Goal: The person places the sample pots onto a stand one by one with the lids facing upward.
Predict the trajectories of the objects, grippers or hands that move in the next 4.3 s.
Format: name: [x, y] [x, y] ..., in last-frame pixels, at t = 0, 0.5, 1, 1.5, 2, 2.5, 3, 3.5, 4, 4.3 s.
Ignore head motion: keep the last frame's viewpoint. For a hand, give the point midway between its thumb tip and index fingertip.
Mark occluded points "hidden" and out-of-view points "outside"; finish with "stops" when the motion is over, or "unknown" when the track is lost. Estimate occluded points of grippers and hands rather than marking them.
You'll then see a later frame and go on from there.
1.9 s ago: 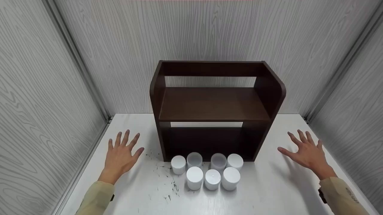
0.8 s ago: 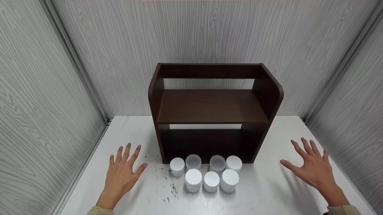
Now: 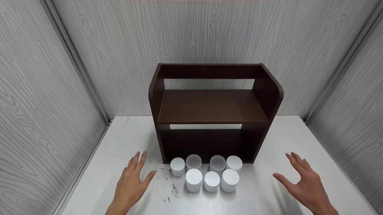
left hand: [148, 157] [153, 156] [156, 145] [157, 137] [159, 134] stops
right hand: [278, 161] [258, 173] [240, 178] [234, 177] [231, 174] stops

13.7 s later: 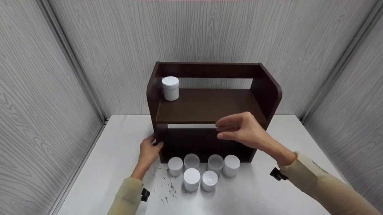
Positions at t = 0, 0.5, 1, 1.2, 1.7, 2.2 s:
right hand: [214, 128] [225, 156] [225, 175] [224, 179] [220, 180] [215, 178]

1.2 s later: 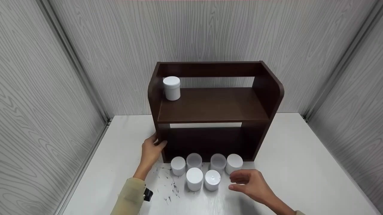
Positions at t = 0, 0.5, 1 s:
right hand: [226, 178] [223, 179] [217, 178]

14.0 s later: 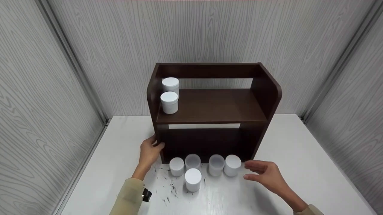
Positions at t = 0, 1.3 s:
right hand: [242, 166] [232, 158]

